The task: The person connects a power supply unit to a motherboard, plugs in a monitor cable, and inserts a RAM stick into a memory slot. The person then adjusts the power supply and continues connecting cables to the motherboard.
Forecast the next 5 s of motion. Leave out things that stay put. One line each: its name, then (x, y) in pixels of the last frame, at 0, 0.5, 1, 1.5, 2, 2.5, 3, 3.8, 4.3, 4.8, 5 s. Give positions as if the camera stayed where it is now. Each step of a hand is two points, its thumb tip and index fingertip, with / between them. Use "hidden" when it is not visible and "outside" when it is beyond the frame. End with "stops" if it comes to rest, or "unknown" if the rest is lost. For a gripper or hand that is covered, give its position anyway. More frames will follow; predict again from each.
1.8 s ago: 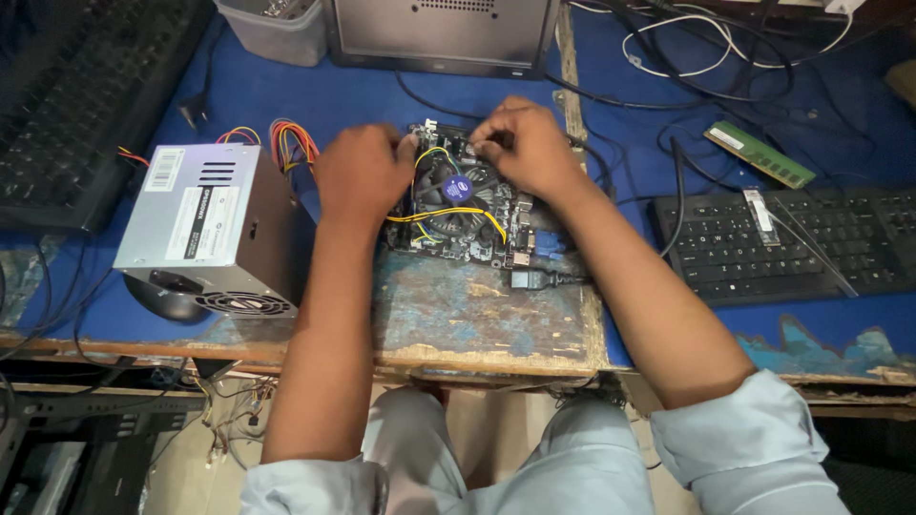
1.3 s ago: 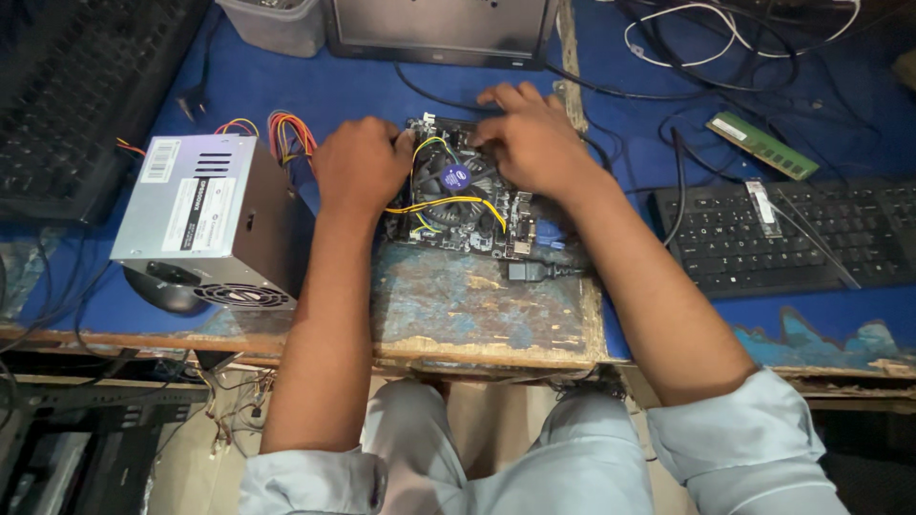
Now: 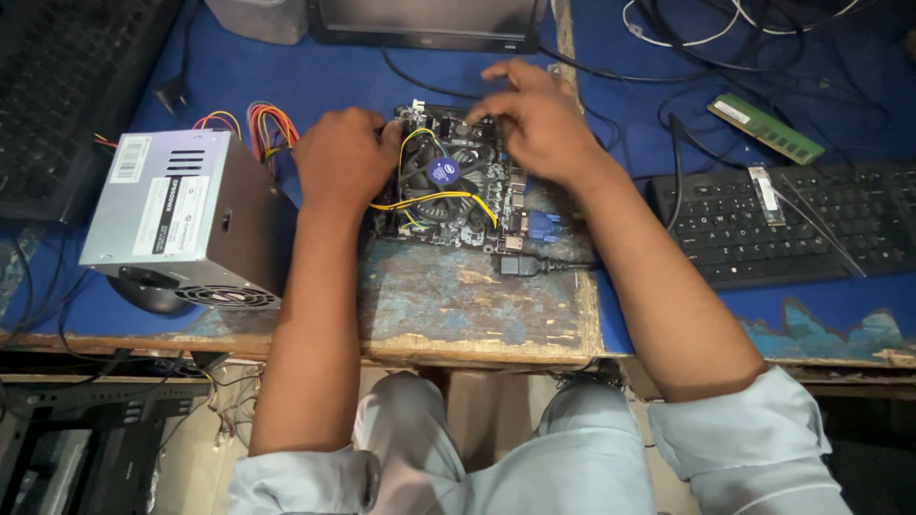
silver power supply unit: (186, 217) (186, 217) (197, 245) (324, 284) (400, 282) (418, 267) (418, 256) (435, 257) (408, 273) stops
black power cord: (525, 265) (525, 265) (536, 266) (536, 275) (561, 260) (560, 271) (528, 278) (514, 296) stops
metal tweezers: (822, 226) (822, 226) (822, 226) (822, 226) (822, 226) (822, 226) (822, 226) (831, 210) (862, 153) (498, 120) (475, 125)
left hand: (399, 126)/(381, 125) (372, 74)/(363, 75) (281, 296)/(102, 365) (208, 328)/(115, 289) (439, 291)/(416, 261) (470, 299)/(452, 250) (477, 295)/(451, 243) (481, 316)/(466, 276) (315, 21)/(330, 22) (460, 110)/(461, 82) (463, 107)/(464, 95)
right hand: (511, 126)/(473, 120) (512, 106)/(508, 94) (535, 314)/(563, 280) (534, 312)/(559, 281) (569, 301)/(583, 268) (537, 324)/(554, 285) (519, 319)/(519, 279) (815, 243)/(862, 200) (884, 188)/(892, 188) (528, 110)/(515, 96) (501, 111)/(497, 96)

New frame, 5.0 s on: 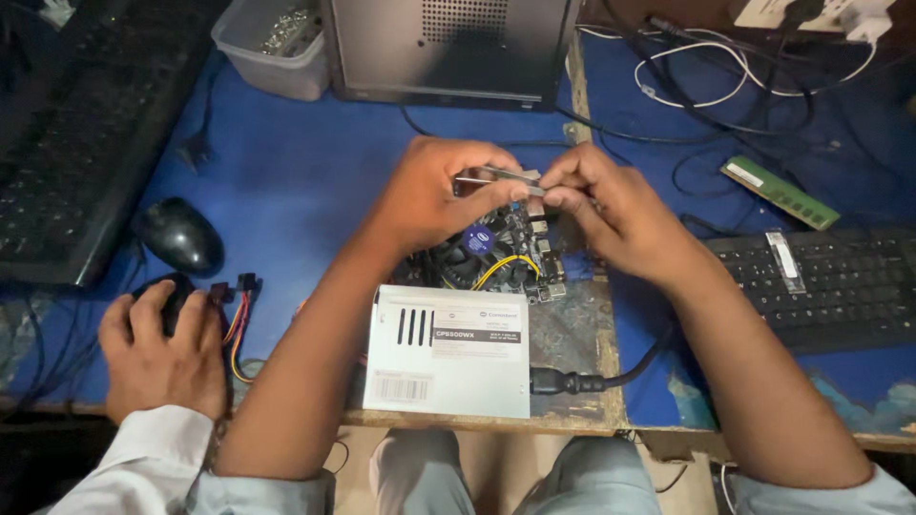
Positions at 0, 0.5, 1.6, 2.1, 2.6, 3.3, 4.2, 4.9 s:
metal tweezers: (501, 180) (380, 167) (376, 174) (374, 174) (377, 175) (381, 176) (392, 181) (393, 182)
left hand: (517, 192)/(515, 176) (376, 174)/(376, 158) (366, 176)/(368, 163) (363, 175)/(367, 161) (368, 176)/(369, 164) (373, 176)/(374, 163) (379, 176)/(388, 167) (379, 176)/(388, 165)
right hand: (553, 195)/(549, 179) (695, 132)/(735, 117) (674, 138)/(718, 116) (671, 140)/(714, 118) (668, 142)/(711, 120) (665, 146)/(708, 124) stops

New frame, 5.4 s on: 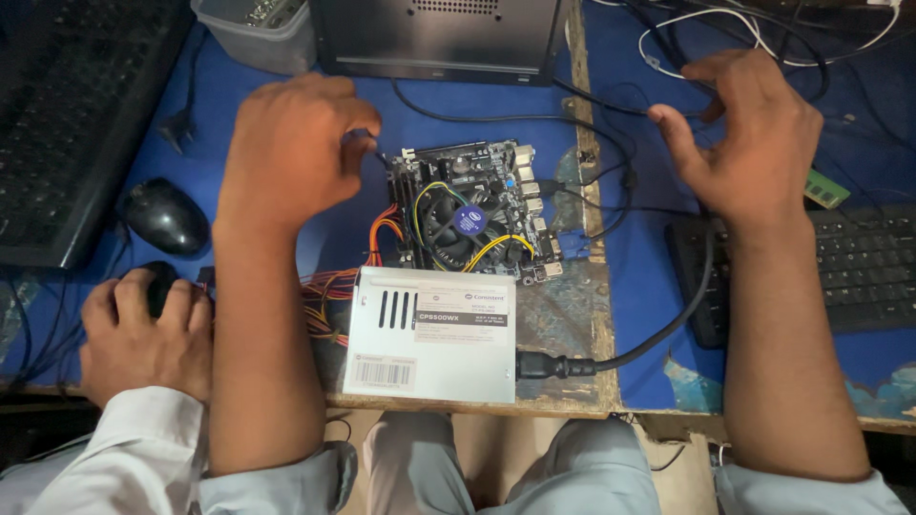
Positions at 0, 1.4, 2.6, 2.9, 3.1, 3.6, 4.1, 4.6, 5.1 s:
right hand: (654, 112)/(697, 86) (649, 130)/(677, 120) (643, 134)/(669, 128) (648, 136)/(671, 129) (649, 135)/(672, 132) (648, 135)/(671, 134) (649, 134)/(674, 133) (648, 136)/(676, 139) (649, 148)/(670, 146)

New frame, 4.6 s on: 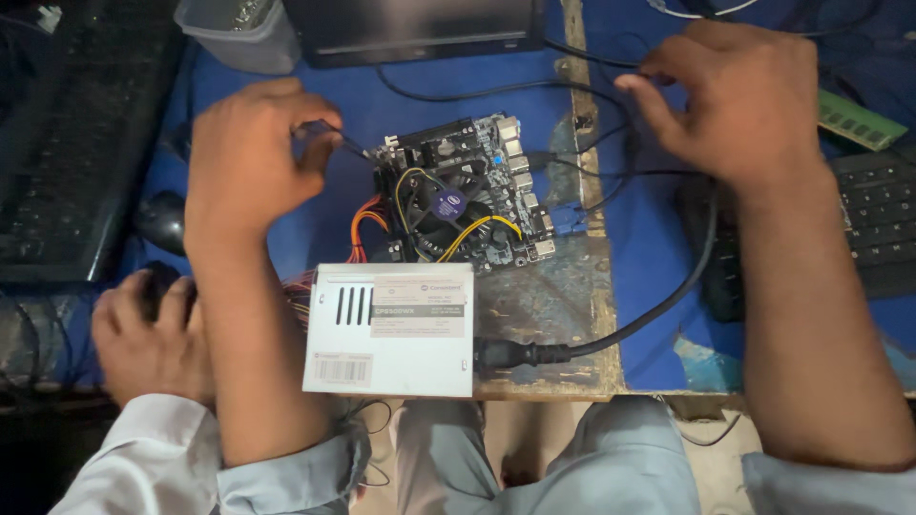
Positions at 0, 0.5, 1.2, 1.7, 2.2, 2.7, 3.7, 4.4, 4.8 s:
metal tweezers: (343, 140) (347, 138) (345, 147) (425, 95) (489, 161) (501, 147) hidden hidden hidden
left hand: (331, 144)/(331, 122) (323, 140)/(327, 122) (330, 155)/(328, 137) (378, 117)/(380, 103) (457, 169)/(450, 145) (456, 168)/(451, 146) (427, 144)/(412, 131) (339, 172)/(400, 145) (400, 251)/(390, 224)
right hand: (630, 84)/(663, 82) (631, 98)/(657, 92) (617, 97)/(652, 95) (583, 121)/(629, 60) (528, 183)/(538, 159) (524, 163)/(546, 148) (824, 65)/(848, 61) (655, 90)/(696, 98) (681, 77)/(725, 108)

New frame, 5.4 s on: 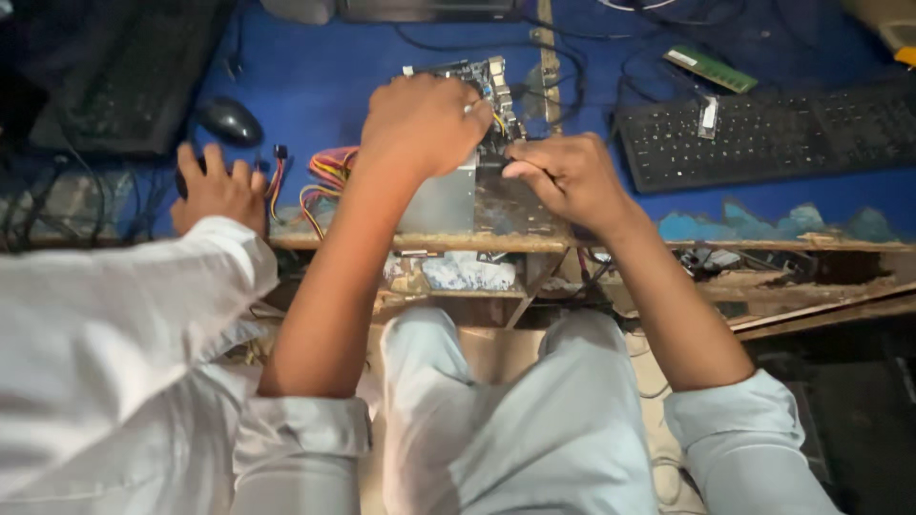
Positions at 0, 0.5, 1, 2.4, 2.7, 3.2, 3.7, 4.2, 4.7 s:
silver power supply unit: (424, 179) (422, 180) (424, 176) (309, 162) (312, 170) (249, 111) (264, 108) stops
motherboard with CPU fan: (479, 93) (479, 93) (479, 93) (479, 93) (479, 93) (479, 93) (479, 93) (432, 117) (448, 149)
black power cord: (504, 167) (499, 173) (541, 169) (553, 167) (552, 167) (543, 160) (523, 154) (484, 170) (500, 201)
left hand: (485, 105)/(468, 109) (483, 103)/(471, 105) (481, 101)/(463, 104) (333, 235)/(275, 212) (359, 235)/(275, 222) (335, 154)/(226, 176) (339, 132)/(227, 145) (455, 143)/(351, 88) (441, 184)/(364, 95)
right hand: (507, 169)/(510, 154) (505, 173)/(512, 153) (558, 170)/(557, 167) (558, 171)/(568, 160) (559, 170)/(566, 158) (548, 179)/(561, 154) (530, 164)/(546, 131) (465, 188)/(475, 151) (494, 232)/(488, 191)

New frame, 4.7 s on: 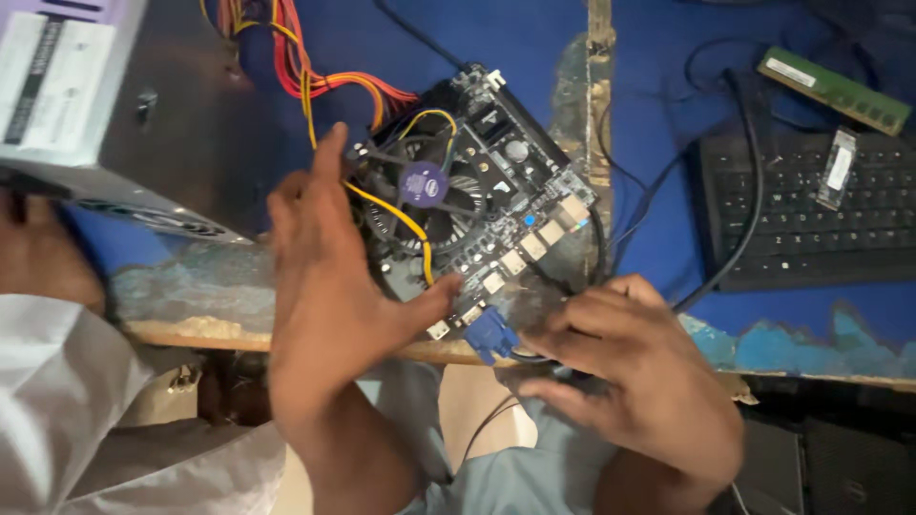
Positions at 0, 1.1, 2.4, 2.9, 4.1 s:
motherboard with CPU fan: (461, 200) (473, 188) (462, 182) (436, 172) (484, 195)
black power cord: (551, 378) (583, 363) stops
left hand: (448, 288)/(326, 130) (397, 191)/(326, 136) (283, 202)/(317, 137) (190, 232)/(295, 131) (373, 180)/(343, 193)
right hand: (528, 405)/(529, 337) (552, 263)/(593, 181) (544, 261)/(573, 192) (582, 206)/(606, 162) (549, 154)/(572, 109)

